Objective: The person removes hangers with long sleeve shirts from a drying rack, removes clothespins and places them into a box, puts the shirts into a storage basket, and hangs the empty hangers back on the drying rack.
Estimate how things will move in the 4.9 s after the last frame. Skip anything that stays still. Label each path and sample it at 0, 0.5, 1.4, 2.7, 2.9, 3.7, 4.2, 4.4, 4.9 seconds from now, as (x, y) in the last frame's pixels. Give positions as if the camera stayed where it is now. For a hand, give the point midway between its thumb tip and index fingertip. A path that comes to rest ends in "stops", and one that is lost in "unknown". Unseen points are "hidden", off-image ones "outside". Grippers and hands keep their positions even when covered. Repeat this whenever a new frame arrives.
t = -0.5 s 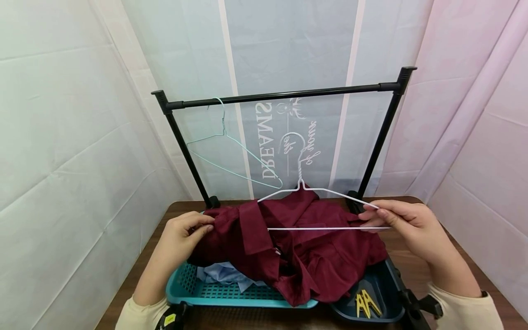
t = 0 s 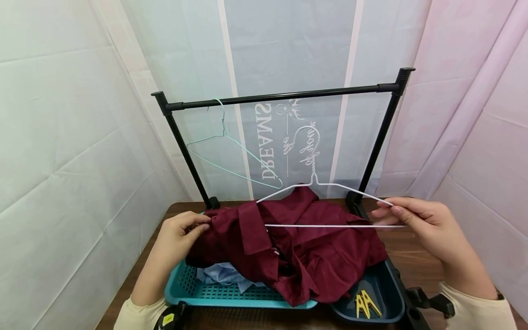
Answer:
white wire hanger: (314, 201) (328, 197) (340, 193) (345, 186) (346, 187) (347, 186) (347, 184) (349, 181) (360, 165)
left hand: (211, 226) (204, 223) (194, 223) (229, 254) (227, 247) (203, 170) (181, 148) (183, 146) (189, 150)
right hand: (396, 209) (411, 205) (427, 202) (432, 201) (433, 201) (434, 201) (435, 200) (438, 199) (445, 188)

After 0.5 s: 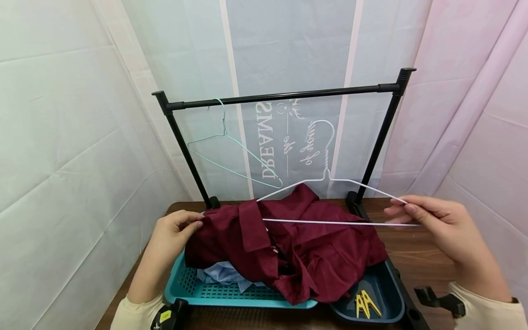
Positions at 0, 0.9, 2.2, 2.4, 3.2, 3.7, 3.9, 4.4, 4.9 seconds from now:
white wire hanger: (328, 197) (340, 193) (345, 187) (346, 187) (347, 186) (347, 185) (349, 181) (360, 165) (363, 158)
left hand: (204, 222) (194, 222) (229, 253) (227, 246) (204, 170) (182, 147) (183, 146) (190, 149) (192, 152)
right hand: (410, 206) (426, 203) (431, 202) (432, 202) (432, 202) (434, 201) (437, 200) (444, 189) (441, 180)

